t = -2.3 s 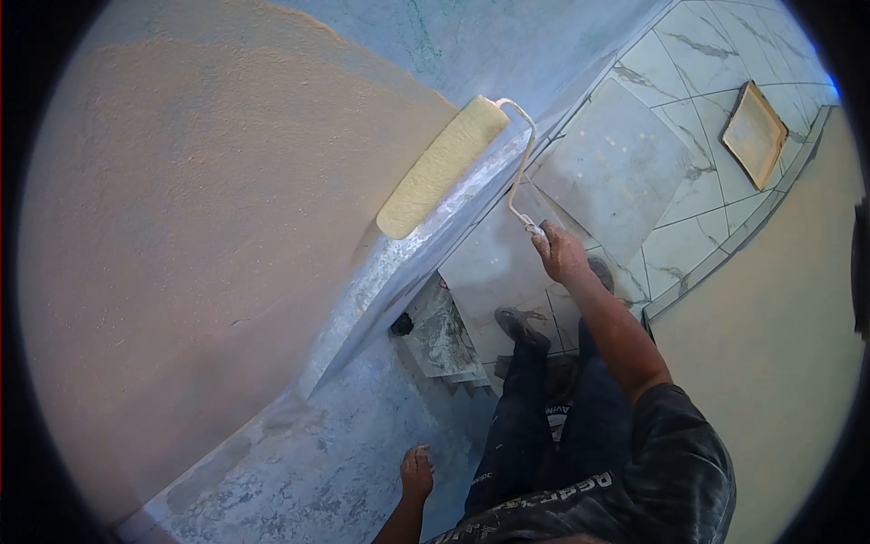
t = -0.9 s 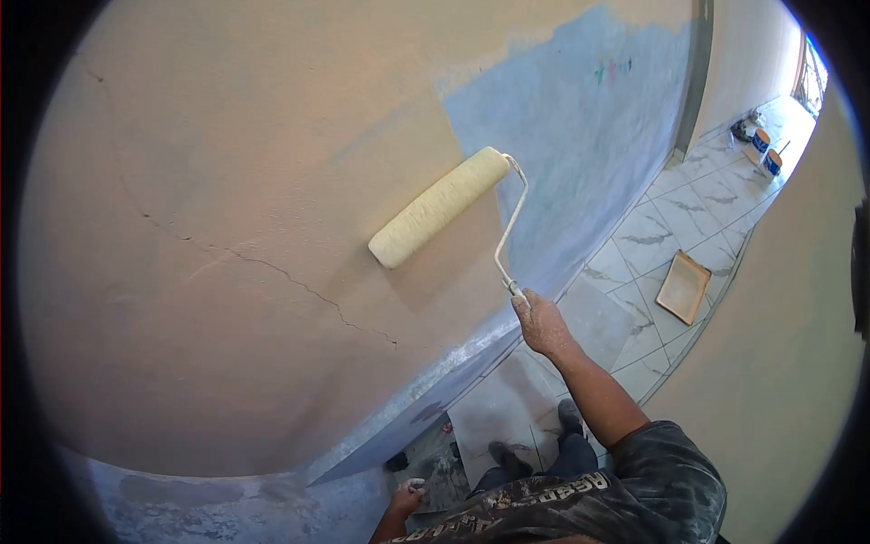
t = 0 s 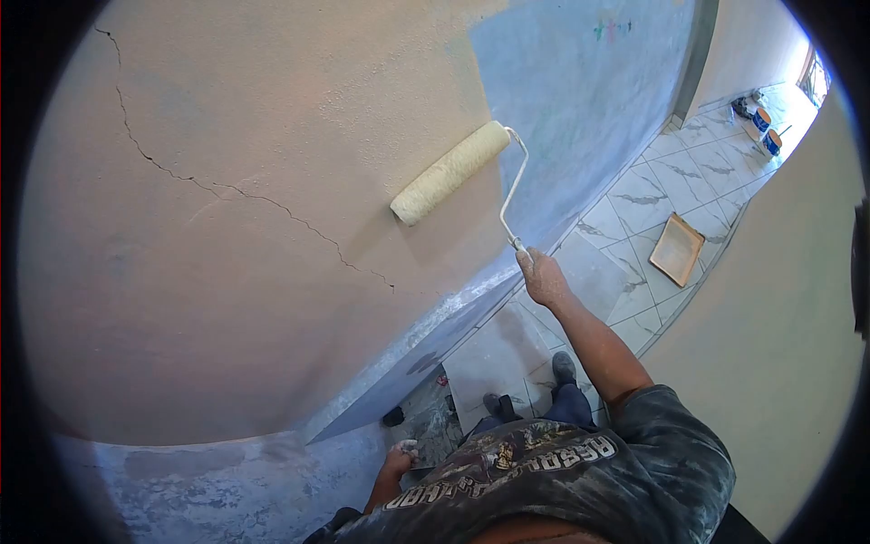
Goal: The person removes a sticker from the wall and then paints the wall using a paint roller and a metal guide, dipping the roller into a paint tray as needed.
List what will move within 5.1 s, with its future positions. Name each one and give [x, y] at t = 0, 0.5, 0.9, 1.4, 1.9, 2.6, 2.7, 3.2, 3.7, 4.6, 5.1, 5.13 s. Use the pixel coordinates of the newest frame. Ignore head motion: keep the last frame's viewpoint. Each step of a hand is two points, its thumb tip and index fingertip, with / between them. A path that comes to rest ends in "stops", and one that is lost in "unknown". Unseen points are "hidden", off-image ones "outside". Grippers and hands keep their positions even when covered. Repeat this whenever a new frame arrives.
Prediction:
paint roller: [450, 173] [401, 96] [458, 203] [480, 260] [487, 276] [486, 283] [483, 284] [478, 281] [464, 268] [335, 62] [414, 183] [419, 191]
left hand: [416, 452]/[416, 444] [414, 434]/[413, 425] [413, 457]/[412, 449] [450, 467]/[448, 461] [451, 465]/[450, 462] [444, 471]/[442, 467] [443, 472]/[442, 468] [442, 469]/[440, 465] [439, 468]/[438, 463] [413, 453]/[411, 441] [409, 461]/[406, 449] [407, 461]/[404, 450]
right hand: [518, 251]/[527, 260] [496, 203]/[504, 211] [514, 270]/[523, 273] [517, 298]/[523, 299] [519, 310]/[525, 312] [517, 322]/[521, 326] [516, 320]/[520, 323] [509, 316]/[515, 317] [498, 308]/[503, 308] [425, 187]/[437, 189] [468, 263]/[477, 262] [471, 266]/[480, 267]

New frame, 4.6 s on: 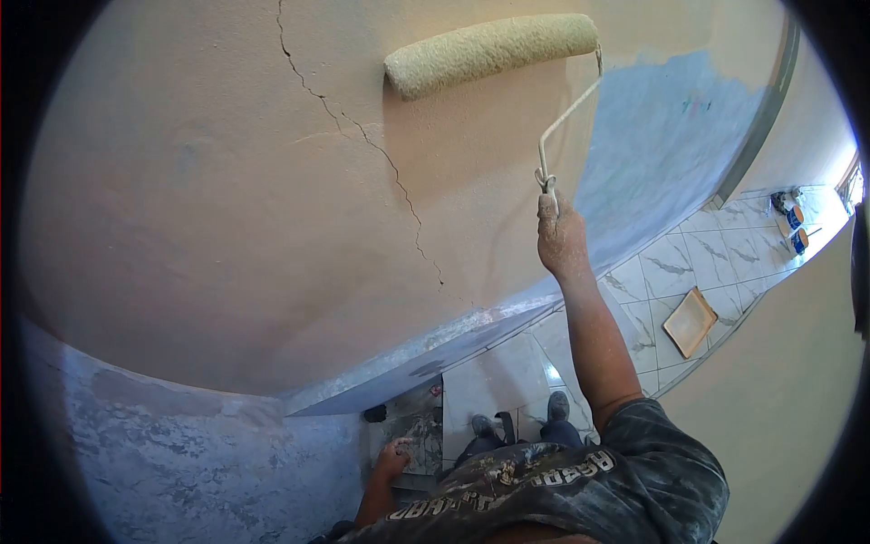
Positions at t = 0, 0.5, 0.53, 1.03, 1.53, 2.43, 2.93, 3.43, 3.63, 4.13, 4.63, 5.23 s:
paint roller: [491, 50] [503, 192] [504, 200] [471, 76] hidden [453, 177] [470, 267] [477, 307] [475, 304] [424, 226] [240, 38] hidden
left hand: [409, 456]/[410, 443] [404, 463]/[403, 450] [402, 463]/[401, 451] [416, 447]/[415, 437] [410, 439]/[410, 427] [383, 455]/[384, 443] [377, 494]/[377, 485] [387, 508]/[387, 501] [389, 508]/[388, 501] [392, 492]/[391, 483] [417, 478]/[417, 466] [369, 450]/[370, 438]
right hand: [542, 199]/[543, 205] [535, 282]/[539, 284] [535, 286]/[539, 290] [536, 214]/[542, 218] outside/[456, 10] [494, 295]/[499, 283] [502, 337]/[510, 341] [502, 358]/[508, 361] [500, 355]/[506, 358] [468, 316]/[479, 313] [353, 208]/[382, 205] unknown

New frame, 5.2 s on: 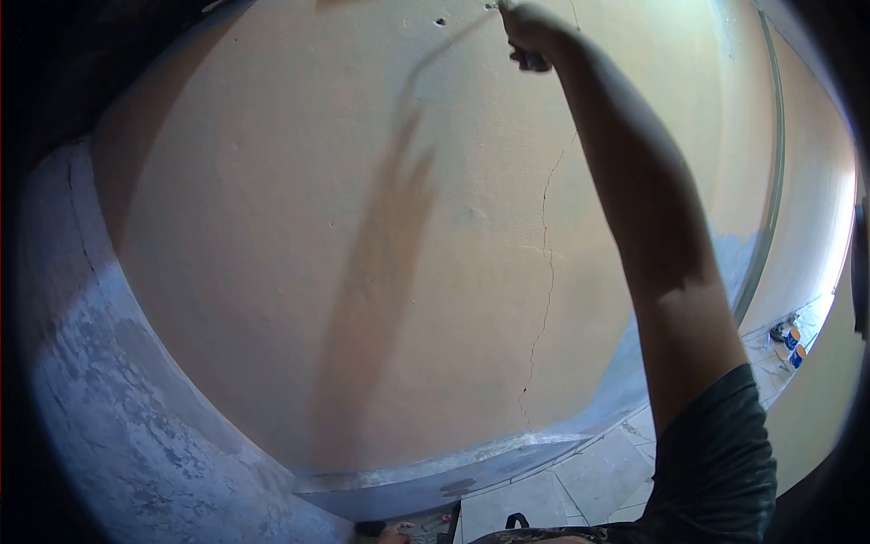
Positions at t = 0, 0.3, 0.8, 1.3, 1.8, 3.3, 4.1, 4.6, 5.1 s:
paint roller: [503, 5] [491, 59] [472, 145] [470, 192] outside [448, 241] [464, 417] [472, 440] [514, 446]
left hand: [417, 531]/[417, 522] [421, 543]/[423, 534] [405, 526]/[407, 518] [417, 508]/[421, 501] [415, 485]/[419, 476] [403, 528]/[405, 519] outside outside outside
right hand: [502, 8]/[510, 40] [496, 4]/[498, 43] [507, 275]/[516, 286] [507, 318]/[518, 324] [433, 49]/[444, 84] [477, 355]/[486, 361] [485, 473]/[491, 477] [495, 492]/[502, 497] [534, 493]/[539, 498]

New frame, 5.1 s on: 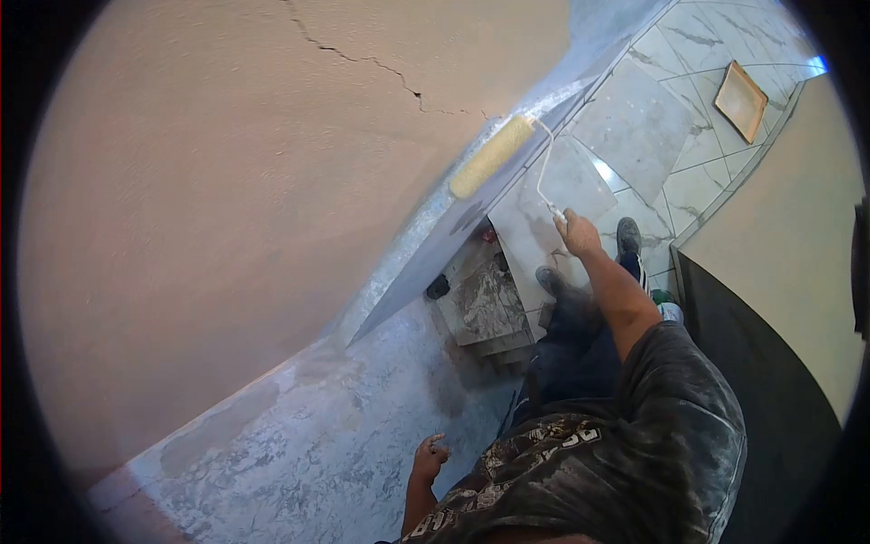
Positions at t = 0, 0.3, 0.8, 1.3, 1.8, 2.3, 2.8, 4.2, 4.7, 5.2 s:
paint roller: [491, 156] [489, 140] [480, 138] [427, 107] outside hidden hidden hidden [347, 81] [588, 132]
left hand: [447, 450]/[443, 439] [460, 444]/[457, 431] [454, 430]/[450, 416] [453, 431]/[450, 417] [445, 414]/[440, 400] [380, 371]/[372, 348] [349, 360]/[340, 335] [407, 398]/[400, 379] [433, 442]/[431, 426] [461, 420]/[456, 403]
right hand: [555, 222]/[567, 223] [553, 194]/[564, 196] [546, 194]/[555, 193] [521, 184]/[534, 180] [400, 126]/[426, 99] unknown

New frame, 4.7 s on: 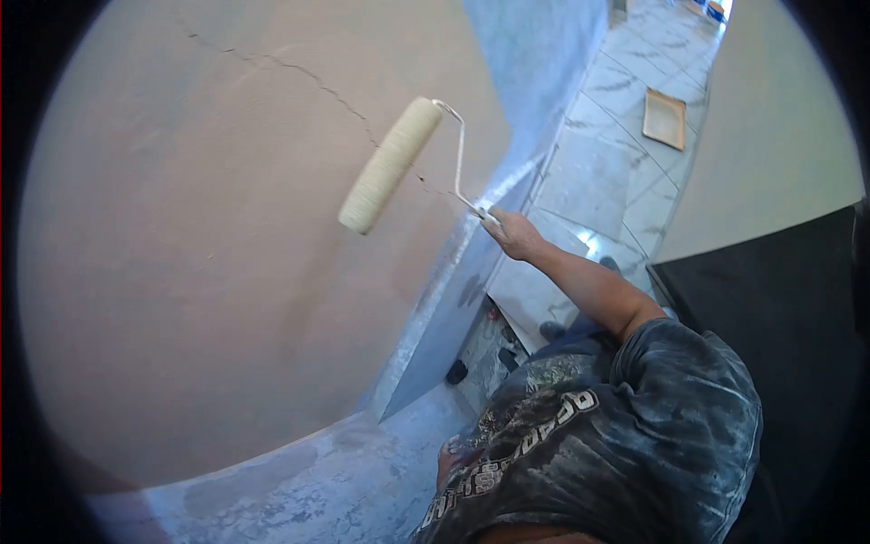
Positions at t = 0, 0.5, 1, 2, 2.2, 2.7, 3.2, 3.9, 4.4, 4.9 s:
paint roller: [390, 165] [528, 183] [522, 169] [504, 164] [498, 157] [492, 147] [490, 138] [475, 113] [476, 107] [464, 49]
left hand: [473, 454]/[468, 441] [492, 411]/[484, 403] [509, 308]/[504, 311] [456, 239]/[444, 244] [450, 245]/[439, 248] [451, 241]/[449, 249] [452, 239]/[448, 245] [449, 240]/[443, 246] stops
right hand: [484, 222]/[490, 219] [590, 226]/[598, 230] [574, 192]/[580, 194] [543, 189]/[545, 187] [540, 182]/[543, 181] [539, 177]/[542, 175] [538, 170]/[542, 170] [529, 153]/[532, 154] [529, 150]/[531, 154] [505, 90]/[513, 107]

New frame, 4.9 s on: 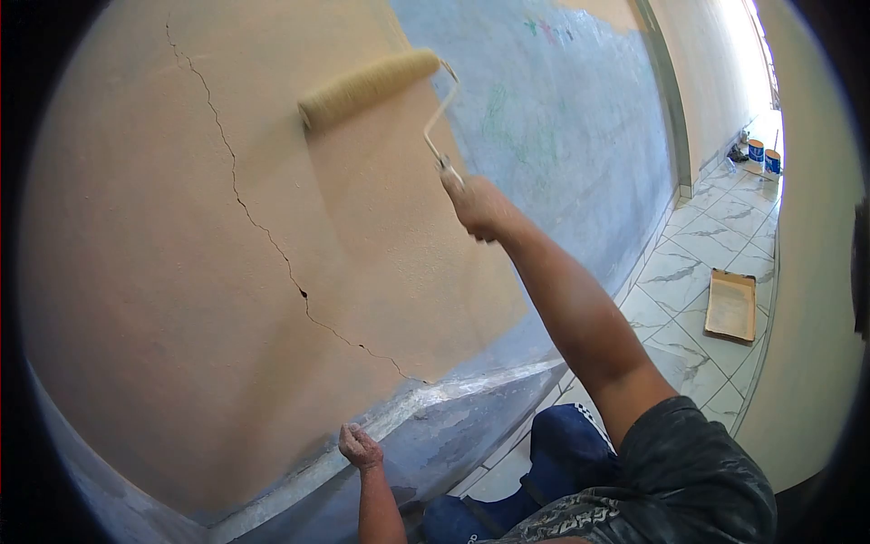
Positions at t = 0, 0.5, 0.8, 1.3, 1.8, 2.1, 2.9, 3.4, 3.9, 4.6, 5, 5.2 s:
paint roller: [370, 87] [385, 29] [360, 75] [468, 241] [505, 329] [498, 311] [441, 166] [365, 27] [353, 69] [486, 259] [513, 330] [520, 341]
right hand: [443, 171]/[466, 213] [398, 46]/[420, 83] [458, 136]/[479, 173] [533, 311]/[541, 323] [559, 382]/[567, 388] [554, 369]/[562, 377] [515, 247]/[526, 273] [442, 83]/[465, 128] [465, 109]/[490, 148] [547, 325]/[555, 338] [570, 379]/[575, 384] [578, 393]/[583, 398]

